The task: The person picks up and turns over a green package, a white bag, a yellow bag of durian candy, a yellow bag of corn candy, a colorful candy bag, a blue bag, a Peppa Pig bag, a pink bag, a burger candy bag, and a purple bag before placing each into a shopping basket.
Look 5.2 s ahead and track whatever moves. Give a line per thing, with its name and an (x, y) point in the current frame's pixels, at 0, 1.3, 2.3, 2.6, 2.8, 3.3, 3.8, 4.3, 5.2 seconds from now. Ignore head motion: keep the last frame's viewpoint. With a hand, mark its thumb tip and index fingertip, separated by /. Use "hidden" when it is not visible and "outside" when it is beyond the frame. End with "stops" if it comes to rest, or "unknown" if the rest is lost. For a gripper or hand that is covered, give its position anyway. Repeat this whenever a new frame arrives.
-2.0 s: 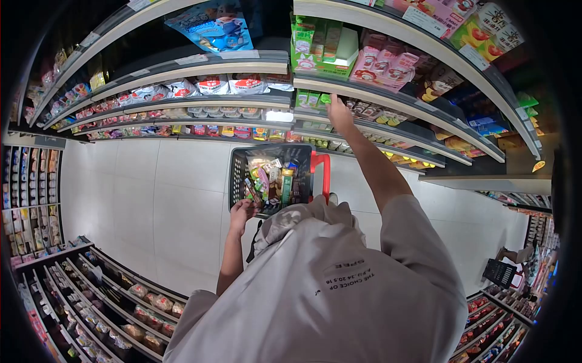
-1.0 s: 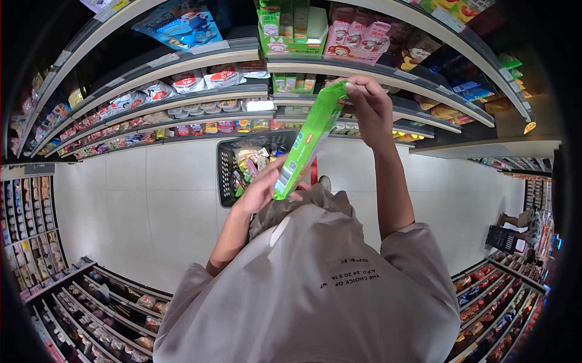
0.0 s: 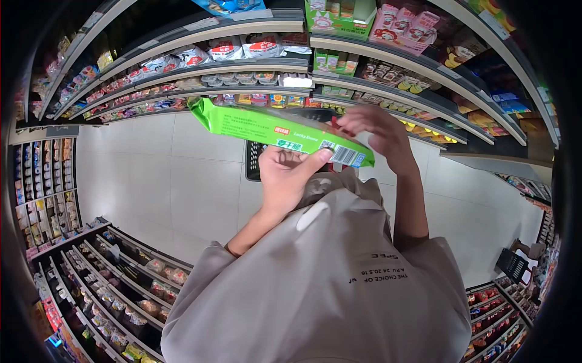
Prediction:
black shopping basket with red handle: (256, 162) (256, 162) (246, 154) (242, 157) (234, 157) (210, 149) (184, 132) (201, 141) (201, 141)
long green package: (280, 132) (268, 147) (263, 137) stops
white candy bag with blue stripe: (261, 45) (261, 45) (261, 45) (261, 45) (261, 45) (261, 45) (261, 45) (261, 45) (223, 106)
left hand: (325, 155)/(318, 135) (276, 147)/(281, 144) (230, 209)/(233, 209) (235, 237)/(235, 239) (222, 244)/(223, 245) (187, 216)/(190, 219) (179, 194)/(183, 198) (169, 170)/(170, 174) (160, 85)/(177, 95)
right hand: (371, 133)/(353, 112) (289, 166)/(293, 150) (313, 166)/(324, 160) (306, 162)/(318, 156) (303, 161)/(315, 155) (298, 161)/(314, 156) (276, 144)/(294, 149) (264, 40)/(276, 40) (196, 83)/(204, 73)

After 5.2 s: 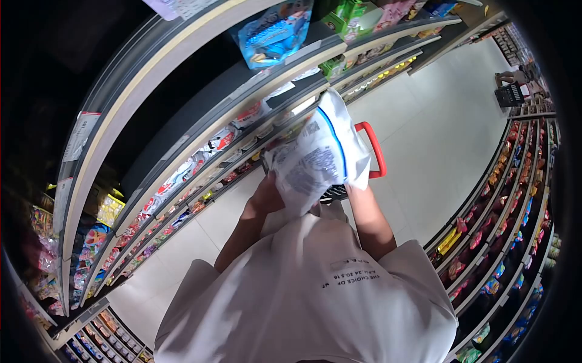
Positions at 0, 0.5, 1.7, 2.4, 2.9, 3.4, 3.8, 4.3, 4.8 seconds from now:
white candy bag with blue stripe: (318, 156) (340, 138) (342, 146) (337, 150) (343, 155) (315, 175) (322, 191) (312, 187) (295, 187)
left hand: (279, 171)/(307, 168) (329, 194)/(325, 169) (311, 202)/(319, 182) (297, 202)/(303, 179) (297, 209)/(304, 184) (293, 185)/(304, 181) (279, 194)/(278, 189) (271, 202)/(272, 195) (268, 198)/(268, 189)
right hand: (335, 140)/(326, 128) (389, 139)/(370, 123) (395, 127)/(367, 117) (400, 126)/(368, 116) (406, 129)/(374, 118) (338, 188)/(329, 178) (326, 191)/(325, 188) (320, 184)/(322, 186) (329, 180)/(327, 183)

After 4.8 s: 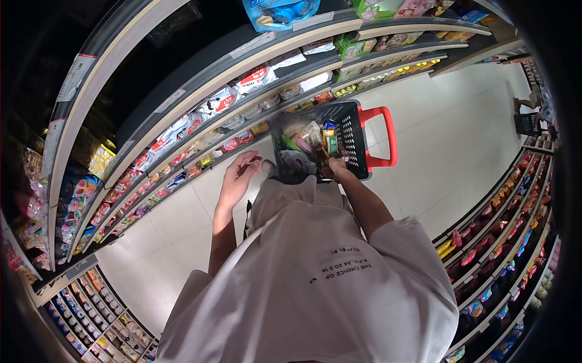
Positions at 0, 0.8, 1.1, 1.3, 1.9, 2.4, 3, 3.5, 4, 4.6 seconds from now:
white candy bag with blue stripe: (256, 78) (256, 78) (253, 81) (264, 76) (357, 138) (346, 119) (328, 114) (316, 121) (309, 167) (307, 165)
left hand: (255, 163)/(257, 153) (236, 174)/(234, 164) (229, 173)/(225, 156) (235, 164)/(234, 149) (309, 176)/(303, 137) (299, 177)/(299, 152) (288, 162)/(301, 146) (284, 150)/(299, 142) (263, 171)/(262, 167) (249, 185)/(247, 179)
right hand: (328, 161)/(326, 163) (248, 70)/(248, 61) (265, 60)/(262, 60) (288, 73)/(279, 67) (367, 77)/(345, 66) (407, 101)/(374, 80) (387, 88)/(361, 79) (361, 104)/(340, 96) (319, 172)/(317, 168) (314, 166)/(315, 160)

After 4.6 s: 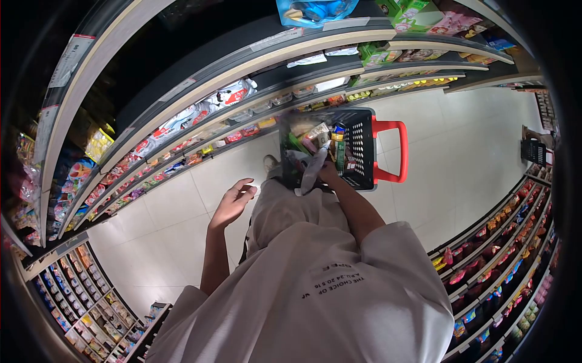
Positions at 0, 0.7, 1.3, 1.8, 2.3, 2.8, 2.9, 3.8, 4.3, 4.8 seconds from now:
white candy bag with blue stripe: (312, 169) (296, 154) stops
white candy bag with blue stripe: (234, 93) (234, 93) (238, 101) (329, 154) (338, 146) (343, 148) (342, 148) (329, 151) stops
left hand: (253, 189)/(252, 182) (248, 183)/(245, 174) (240, 180)/(241, 173) (275, 201)/(300, 165) (302, 203)/(307, 180) (303, 214)/(309, 182) (303, 215)/(309, 183) (299, 218)/(303, 198) (296, 221)/(306, 196) (300, 220)/(306, 202)
right hand: (319, 170)/(321, 164) (246, 109)/(249, 85) (258, 107)/(257, 104) (346, 125)/(332, 108) (403, 121)/(372, 105) (423, 126)/(390, 104) (420, 124)/(386, 103) (386, 117)/(356, 103) (406, 124)/(375, 106) (387, 114)/(356, 103)

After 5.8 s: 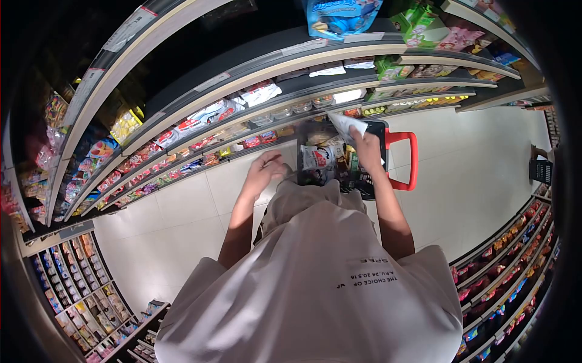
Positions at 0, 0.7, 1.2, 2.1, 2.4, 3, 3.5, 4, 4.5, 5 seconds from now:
white candy bag with blue stripe: (347, 127) (337, 171) (337, 177) hidden hidden hidden hidden hidden (317, 175) (317, 175)
white candy bag with blue stripe: (216, 112) (225, 109) (246, 134) (288, 134) (304, 157) (318, 155) (324, 149) (325, 151) (339, 178) (330, 146)
left hand: (277, 159)/(278, 152) (217, 120)/(209, 118) (223, 138)/(221, 142) (268, 137)/(293, 124) (249, 141)/(303, 133) (299, 194)/(310, 161) (313, 190)/(310, 150) (287, 161)/(283, 146) (233, 176)/(231, 171) (199, 148)/(185, 142)
right hand: (355, 128)/(354, 135) (347, 177)/(350, 178) (336, 180)/(339, 182) (334, 159)/(333, 126) (342, 145)/(332, 129) (352, 115)/(349, 134) (357, 110)/(351, 119) (348, 131)/(340, 133) (349, 178)/(347, 177) (319, 205)/(322, 205)

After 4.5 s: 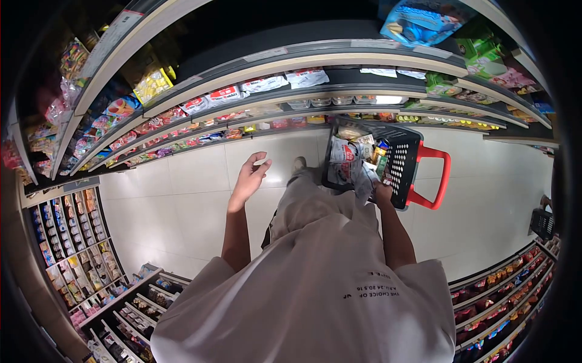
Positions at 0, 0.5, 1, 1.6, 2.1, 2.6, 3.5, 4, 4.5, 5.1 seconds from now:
white candy bag with blue stripe: (366, 180) (362, 145) stops
white candy bag with blue stripe: (224, 94) (224, 94) (228, 95) (206, 109) (209, 127) (216, 125) (218, 135) (226, 135) (235, 134) (237, 132)
left hand: (268, 161)/(265, 154) (232, 122)/(217, 113) (216, 86)/(210, 80) (199, 119)/(203, 115) (202, 121)/(219, 114) (180, 116)/(205, 107) (183, 112)/(212, 113) (193, 108)/(218, 109) (202, 111)/(225, 110) (214, 140)/(223, 117)
right hand: (376, 183)/(375, 181) (341, 203)/(344, 203) (326, 208)/(327, 208) (311, 184)/(314, 181) (234, 160)/(239, 137) (230, 177)/(243, 156) (230, 162)/(239, 143) (241, 158)/(246, 144) (249, 158)/(253, 147) (249, 159)/(256, 146)

